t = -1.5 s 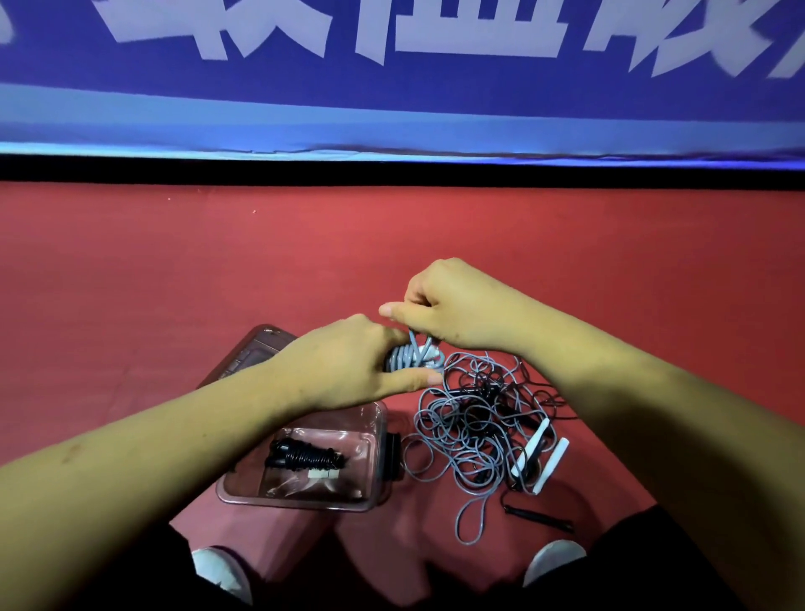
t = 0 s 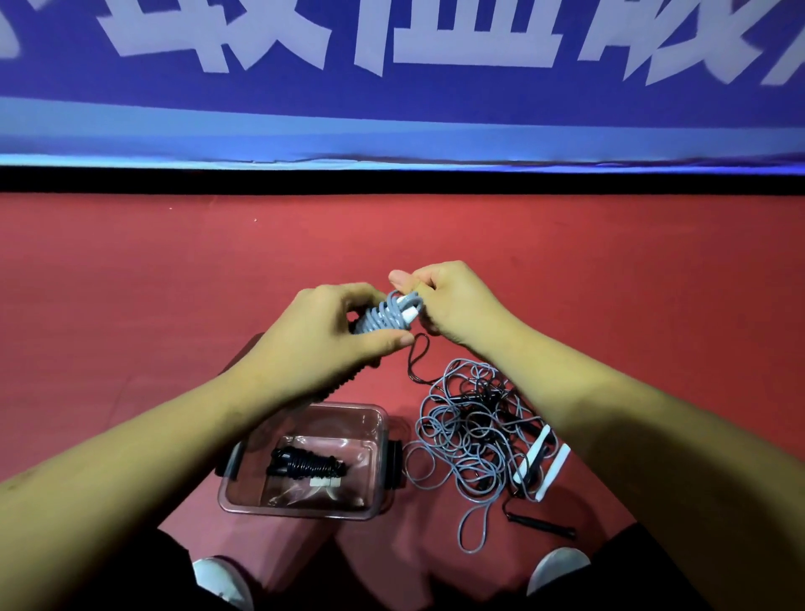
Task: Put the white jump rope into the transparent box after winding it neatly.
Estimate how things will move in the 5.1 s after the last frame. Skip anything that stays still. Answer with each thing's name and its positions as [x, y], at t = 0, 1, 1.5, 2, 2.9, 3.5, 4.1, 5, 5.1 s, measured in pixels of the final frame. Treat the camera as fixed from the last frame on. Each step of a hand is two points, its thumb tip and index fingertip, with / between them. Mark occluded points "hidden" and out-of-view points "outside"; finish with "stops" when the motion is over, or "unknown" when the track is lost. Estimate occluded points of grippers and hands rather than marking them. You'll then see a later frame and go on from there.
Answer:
white jump rope with grey cord: [381, 319] [344, 312] [353, 314] [353, 327] [364, 336] [356, 331] [360, 325] [323, 354] [319, 358]
left hand: [413, 340]/[390, 326] [348, 252]/[386, 249] [360, 244]/[390, 249] [358, 257]/[386, 265] [381, 268]/[399, 290] [366, 247]/[391, 275] [379, 244]/[387, 265] [368, 344]/[362, 327] [366, 350]/[353, 325]
right hand: [387, 270]/[419, 309] [388, 247]/[395, 238] [388, 226]/[394, 218] [391, 265]/[388, 269] [393, 279]/[390, 262] [381, 263]/[392, 262] [383, 256]/[387, 263] [374, 268]/[380, 285] [357, 307]/[364, 310]

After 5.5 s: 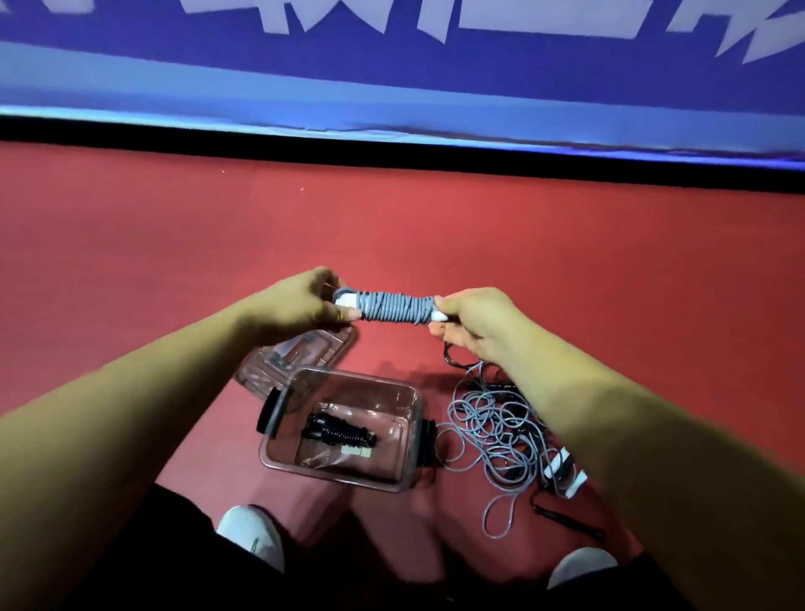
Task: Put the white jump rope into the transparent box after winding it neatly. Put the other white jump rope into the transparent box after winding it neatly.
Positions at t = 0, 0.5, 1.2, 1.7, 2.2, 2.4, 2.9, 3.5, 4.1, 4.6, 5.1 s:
white jump rope with grey cord: [391, 307] [352, 411] stops
second white jump rope with grey cord: [522, 446] [522, 446] [522, 446] [523, 399] [521, 382] [508, 360] [535, 290] [506, 328] [474, 382] [480, 353] [440, 341]
left hand: [351, 320]/[351, 301] [321, 397]/[322, 389] [386, 352]/[392, 361] [462, 403]/[453, 394] [487, 367]/[488, 371] [504, 300]/[507, 305] [545, 260]/[527, 213] [450, 342]/[446, 317] [466, 382]/[449, 402] [461, 268]/[467, 282] [433, 247]/[430, 263]
right hand: [433, 306]/[434, 307] [392, 408]/[389, 401] [434, 358]/[427, 366] [481, 419]/[479, 392] [487, 407]/[488, 408] [490, 357]/[493, 375] [546, 173]/[535, 224] [585, 161]/[582, 189] [633, 123]/[630, 146] [513, 179]/[511, 234] [432, 287]/[438, 295]

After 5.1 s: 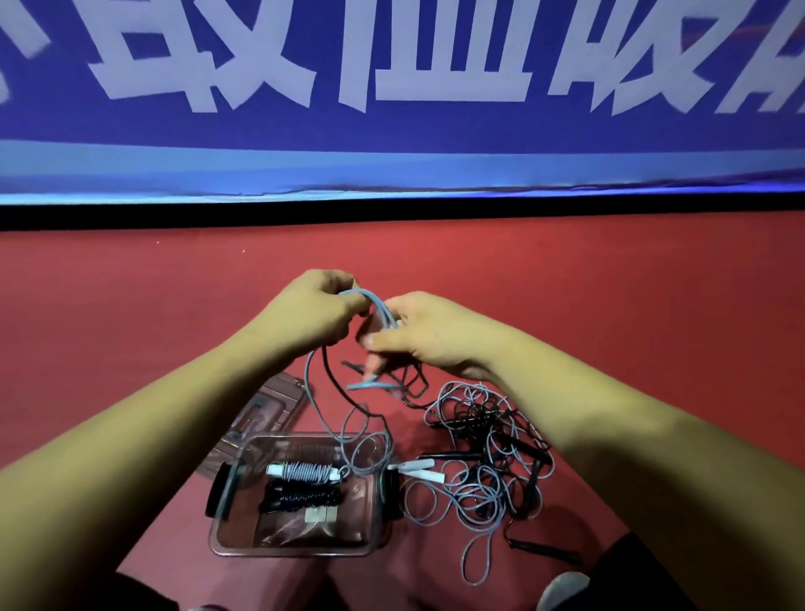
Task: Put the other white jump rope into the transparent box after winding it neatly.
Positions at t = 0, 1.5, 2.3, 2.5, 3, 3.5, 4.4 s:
second white jump rope with grey cord: [375, 391] [381, 378] [354, 370] [333, 346] [321, 361] [310, 371] [326, 329]
left hand: [363, 302]/[361, 317] [378, 309]/[368, 323] [338, 247]/[326, 266] [274, 227]/[269, 249] [358, 272]/[355, 291] [362, 278]/[355, 308] [267, 222]/[267, 231]
right hand: [364, 340]/[371, 346] [377, 336]/[376, 308] [333, 323]/[350, 366] [367, 380]/[377, 402] [360, 329]/[359, 353] [357, 313]/[361, 336] [403, 328]/[405, 353]

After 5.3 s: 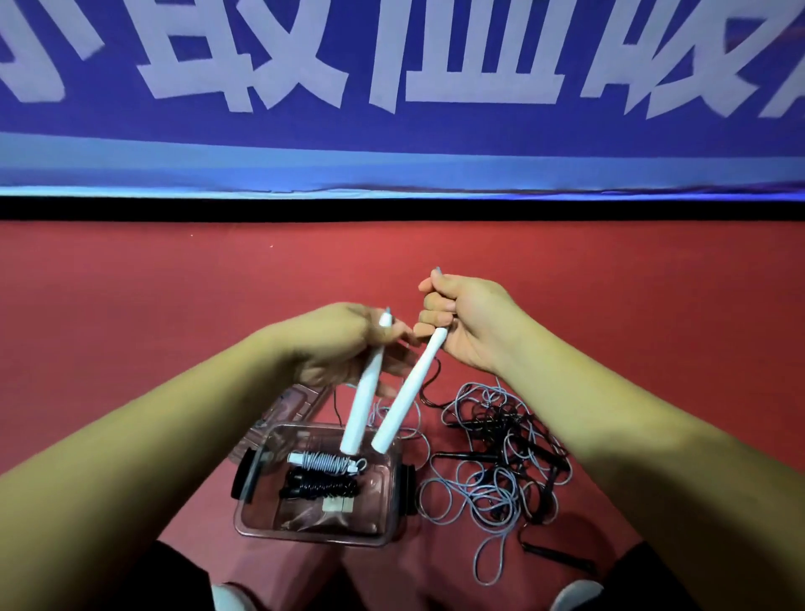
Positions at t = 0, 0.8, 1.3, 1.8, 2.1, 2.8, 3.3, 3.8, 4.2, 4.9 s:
second white jump rope with grey cord: [387, 384] [367, 351] [400, 302] [407, 300] [408, 299] [341, 230] [329, 236] [345, 231] [332, 253] [402, 291]
left hand: [405, 330]/[415, 348] [411, 327]/[416, 343] [400, 312]/[415, 335] [397, 342]/[399, 345] [390, 338]/[402, 341] [348, 226]/[359, 235] [336, 222]/[356, 221] [367, 223]/[359, 242] [352, 257]/[343, 261] [417, 313]/[388, 339]
right hand: [430, 277]/[423, 289] [395, 280]/[422, 319] [426, 261]/[463, 279] [444, 251]/[439, 275] [451, 251]/[453, 276] [407, 287]/[398, 304] [374, 306]/[370, 337] [362, 305]/[370, 350] [382, 325]/[386, 335] [430, 292]/[441, 295]

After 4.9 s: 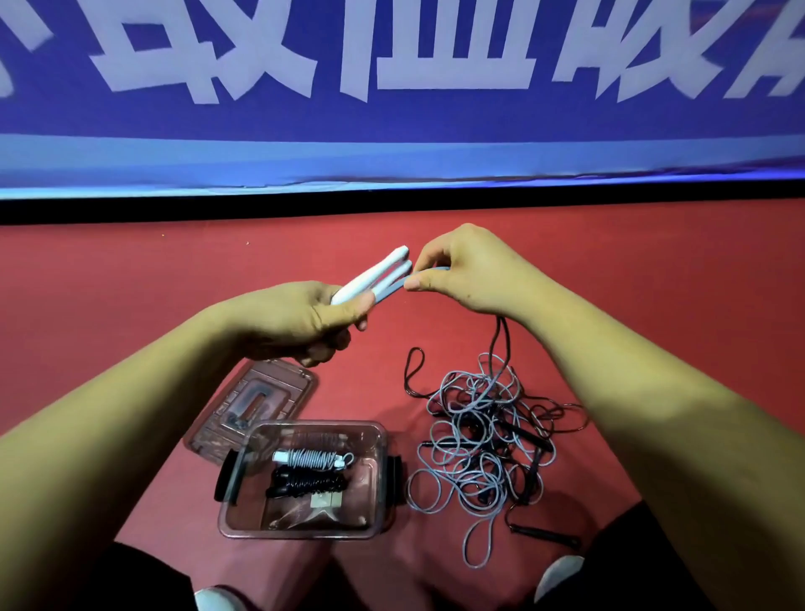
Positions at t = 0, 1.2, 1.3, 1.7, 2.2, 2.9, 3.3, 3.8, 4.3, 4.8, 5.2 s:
second white jump rope with grey cord: [372, 282] [270, 251] [278, 270] [384, 396] [406, 307] [379, 267] [341, 267] [388, 350] [415, 287] [328, 224] [321, 259]
left hand: [388, 304]/[361, 331] [255, 271]/[244, 269] [260, 295]/[252, 293] [353, 382]/[358, 377] [408, 346]/[370, 338] [378, 305]/[386, 266] [328, 293]/[308, 274] [380, 381]/[363, 350] [403, 321]/[401, 271] [330, 255]/[303, 234] [308, 281]/[288, 260]
right hand: [402, 282]/[413, 284] [332, 353]/[327, 364] [329, 356]/[332, 369] [396, 301]/[400, 307] [442, 319]/[378, 310] [375, 328]/[388, 360] [365, 315]/[381, 343] [381, 305]/[388, 319] [420, 295]/[407, 295] [357, 279]/[358, 308] [342, 319]/[363, 339]

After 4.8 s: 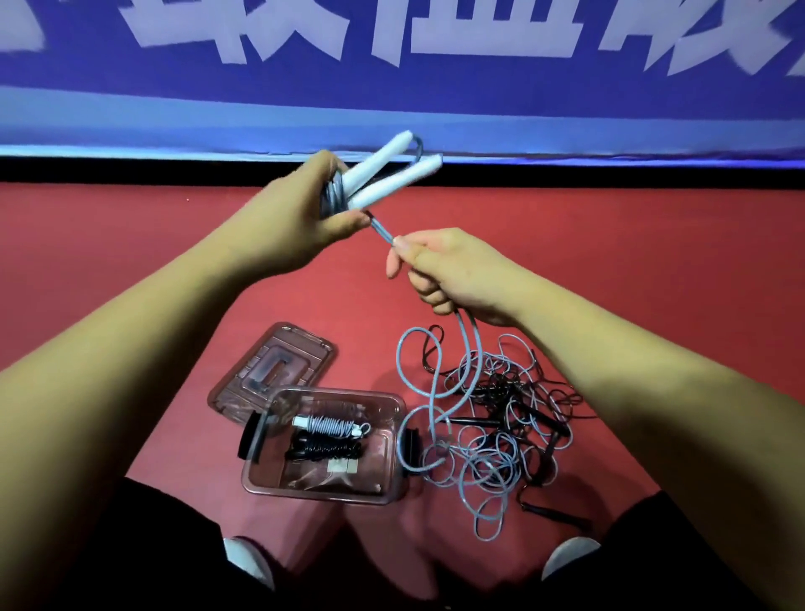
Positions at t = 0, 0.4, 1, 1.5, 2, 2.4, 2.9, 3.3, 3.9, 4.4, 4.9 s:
second white jump rope with grey cord: [369, 185] [358, 223] [429, 307] [428, 286] [402, 213] [358, 230] [315, 232] [415, 343] [376, 182] [270, 193] [321, 254]
left hand: [369, 218]/[342, 195] [341, 246]/[322, 224] [433, 328]/[409, 315] [415, 314]/[409, 265] [399, 244]/[383, 233] [341, 262]/[333, 229] [293, 257]/[284, 241] [420, 365]/[377, 346] [388, 192]/[382, 152] [285, 199]/[272, 205] [312, 276]/[299, 257]
right hand: [395, 244]/[395, 274] [377, 284]/[398, 307] [425, 240]/[424, 243] [430, 257]/[428, 261] [400, 261]/[388, 282] [392, 292]/[389, 305] [375, 309]/[377, 317] [443, 247]/[437, 252] [431, 249]/[428, 264] [402, 283]/[403, 312] [406, 275]/[414, 303]

